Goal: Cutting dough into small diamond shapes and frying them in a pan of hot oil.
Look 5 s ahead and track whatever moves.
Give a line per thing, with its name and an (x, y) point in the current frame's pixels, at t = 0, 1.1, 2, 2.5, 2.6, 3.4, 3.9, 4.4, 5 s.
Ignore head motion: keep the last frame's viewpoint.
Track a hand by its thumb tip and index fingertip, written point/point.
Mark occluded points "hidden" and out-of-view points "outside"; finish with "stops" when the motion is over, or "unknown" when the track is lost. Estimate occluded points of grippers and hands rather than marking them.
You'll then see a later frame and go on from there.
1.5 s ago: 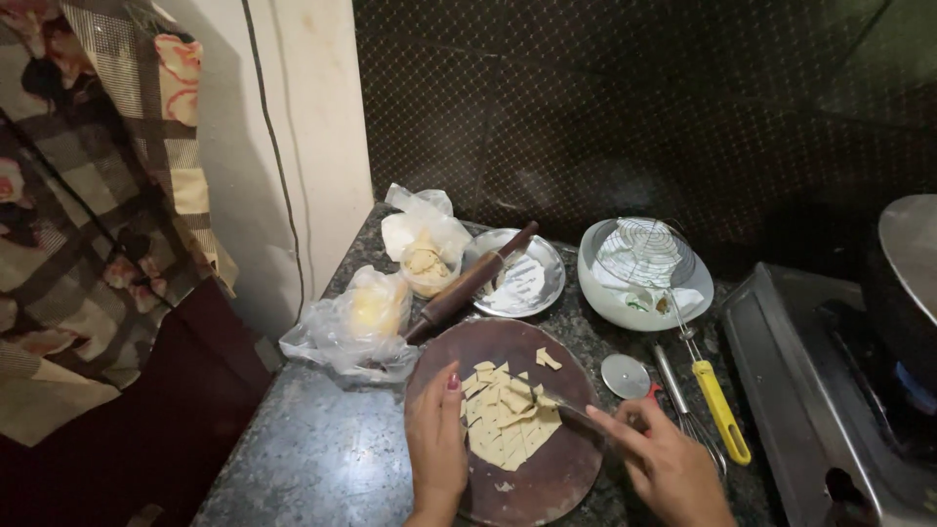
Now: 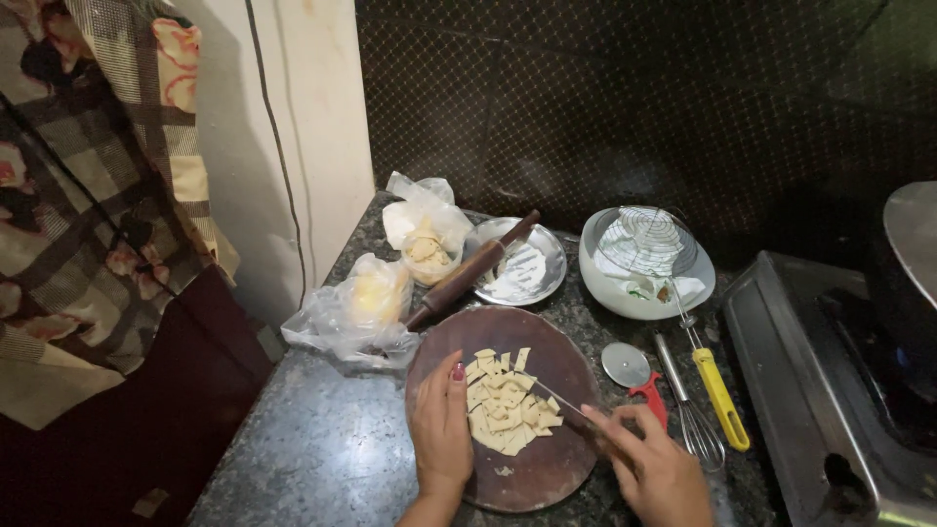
knife with teal handle: (577, 413) (592, 396) (619, 401) stops
single small dough piece: hidden hidden hidden hidden hidden hidden (482, 360) (700, 296) outside
left hand: (454, 375)/(457, 356) (454, 372)/(456, 353) (434, 366)/(462, 361) (465, 359)/(484, 354) (471, 359)/(488, 354) (443, 364)/(451, 350) (439, 365)/(446, 352) (496, 340)/(509, 328) (848, 331)/(857, 335)
right hand: (610, 453)/(585, 402) (604, 438)/(594, 389) (486, 418)/(496, 355) (530, 367)/(523, 369) (524, 370)/(519, 363) (493, 358)/(480, 337) (488, 361)/(485, 351) (674, 300)/(675, 291) outside

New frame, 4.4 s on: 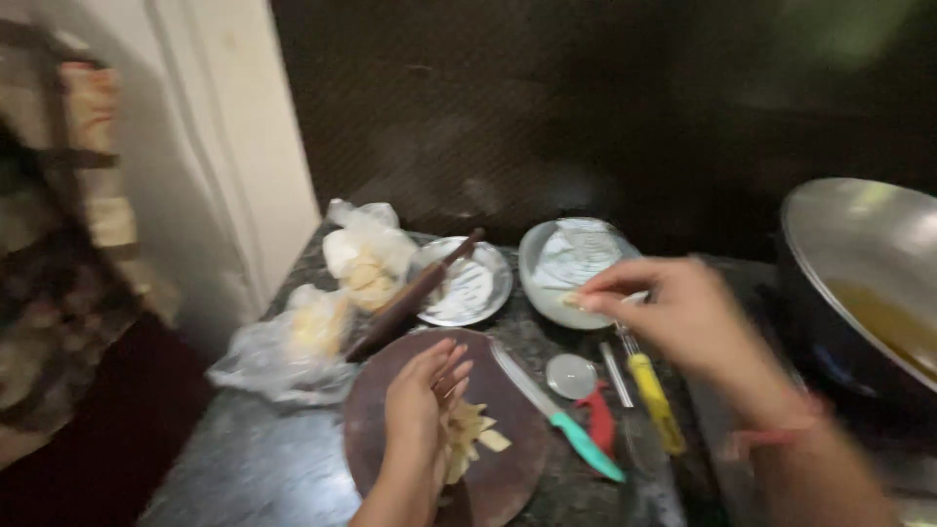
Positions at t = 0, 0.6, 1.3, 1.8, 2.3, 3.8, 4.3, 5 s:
single small dough piece: (572, 300) (936, 373) (862, 361) stops
left hand: (436, 358)/(450, 345) (728, 317)/(743, 320) (752, 301)/(765, 303) (742, 299)/(758, 301) (742, 299)/(756, 302) (663, 283)/(641, 255) (465, 362)/(438, 341) (415, 364)/(416, 360)
right hand: (583, 304)/(588, 295) outside outside outside outside (810, 275)/(807, 200) (517, 428)/(507, 385) (510, 432)/(498, 404)

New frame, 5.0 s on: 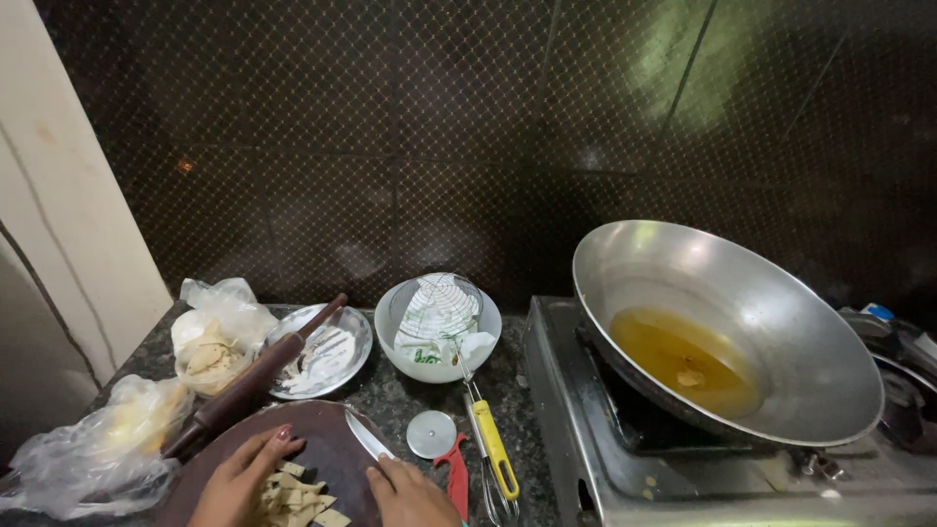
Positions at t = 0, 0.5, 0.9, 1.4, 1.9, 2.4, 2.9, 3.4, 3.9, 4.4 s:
right hand: (385, 498)/(374, 468) (383, 510)/(376, 466) outside/(372, 468) outside/(369, 466) outside/(369, 468) stops

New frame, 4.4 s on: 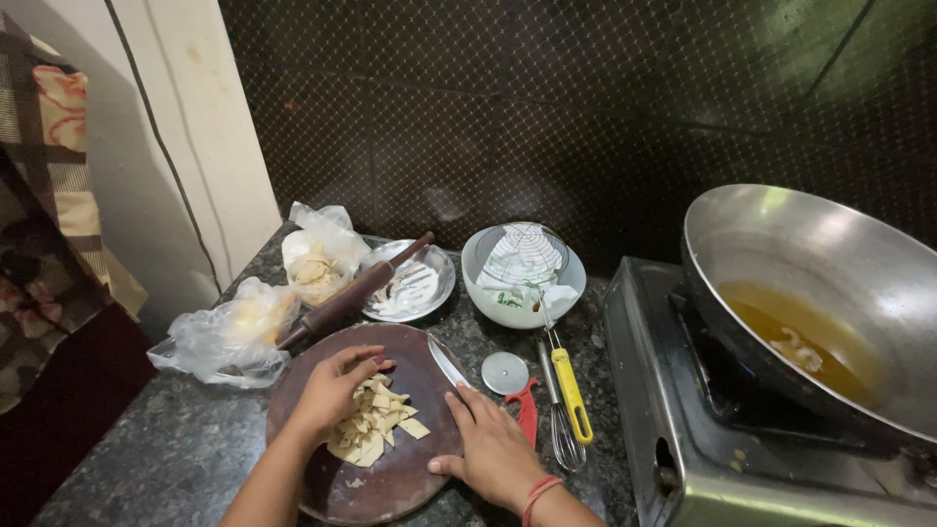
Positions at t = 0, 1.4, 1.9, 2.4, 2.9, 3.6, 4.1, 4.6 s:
left hand: (374, 362)/(381, 351) (374, 362)/(382, 351) (375, 361)/(383, 351) (376, 361)/(384, 351) (375, 360)/(383, 350) (375, 358)/(383, 349) (357, 342)/(378, 344) (379, 360)/(386, 350)
right hand: (431, 469)/(452, 394) (431, 469)/(454, 393) (430, 469)/(453, 392) (432, 468)/(453, 392) (430, 468)/(453, 392) (432, 465)/(453, 389) (435, 462)/(454, 387) (411, 448)/(439, 381)

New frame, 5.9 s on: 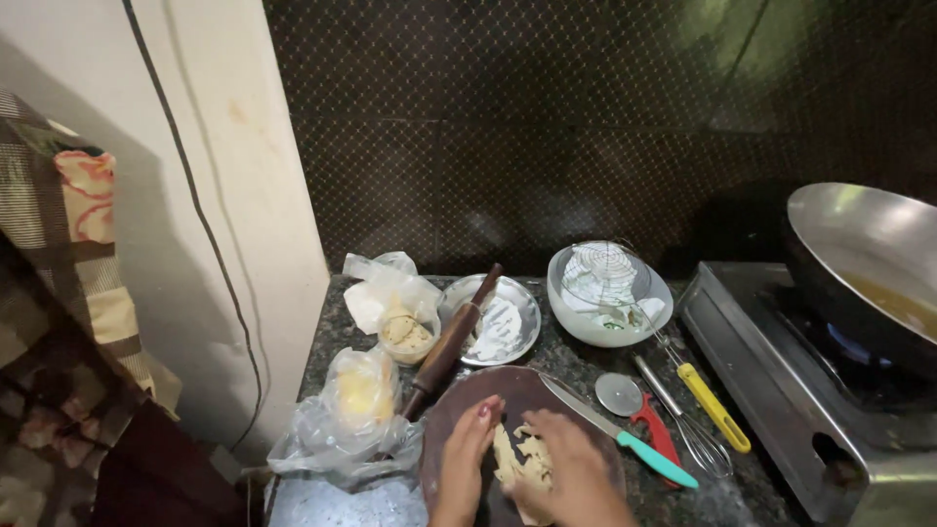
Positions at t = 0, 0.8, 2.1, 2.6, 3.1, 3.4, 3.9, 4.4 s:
bunch of diamond-cut dough pieces: (523, 461) (534, 488) (541, 466) (542, 476) (532, 489) (556, 452) (514, 478) (486, 466)
left hand: (477, 414)/(495, 401) (443, 411)/(479, 397) (453, 410)/(482, 399) (452, 411)/(481, 399) (451, 410)/(481, 401) (457, 410)/(483, 400) (466, 431)/(511, 419) (457, 428)/(488, 418)
right hand: (513, 483)/(532, 418) (517, 488)/(527, 468) (525, 526)/(517, 487) (520, 513)/(528, 432) outside/(517, 467) (555, 461)/(556, 434) (535, 436)/(515, 425) (542, 465)/(544, 451)

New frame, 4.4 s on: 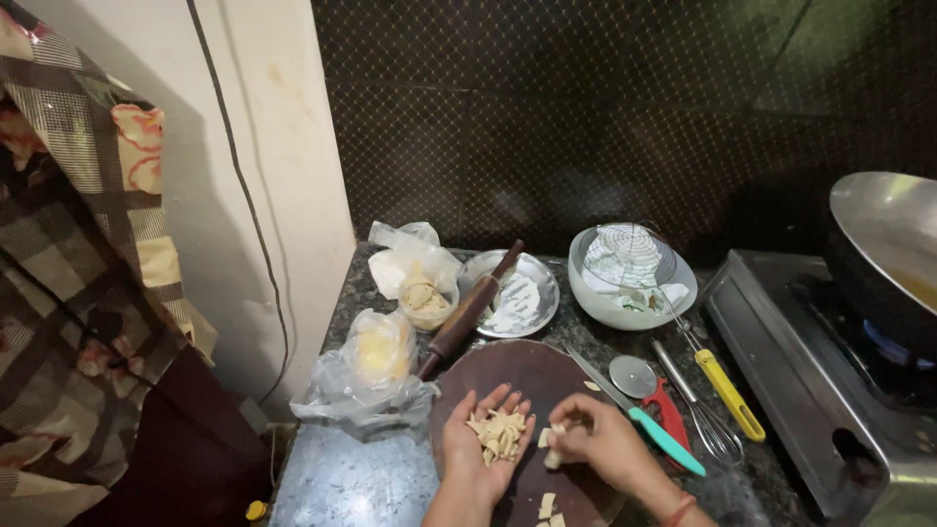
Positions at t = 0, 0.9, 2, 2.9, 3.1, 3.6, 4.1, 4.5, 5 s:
bunch of diamond-cut dough pieces: (496, 433) (490, 434) (477, 447) (482, 442) (481, 439) (479, 437) (468, 437) (481, 436) (516, 439)
left hand: (471, 395)/(503, 389) (474, 400)/(493, 393) (454, 410)/(471, 422) (459, 404)/(478, 414) (455, 404)/(476, 413) (453, 405)/(475, 411) (445, 409)/(461, 407) (456, 408)/(474, 407) (490, 402)/(517, 392)
right hand: (551, 438)/(554, 425) (555, 401)/(548, 373) (469, 351)/(467, 350) (654, 500)/(655, 472) (648, 460)/(647, 451) (531, 500)/(525, 452) (515, 479)/(513, 434) (557, 415)/(570, 415) (530, 396)/(540, 391)

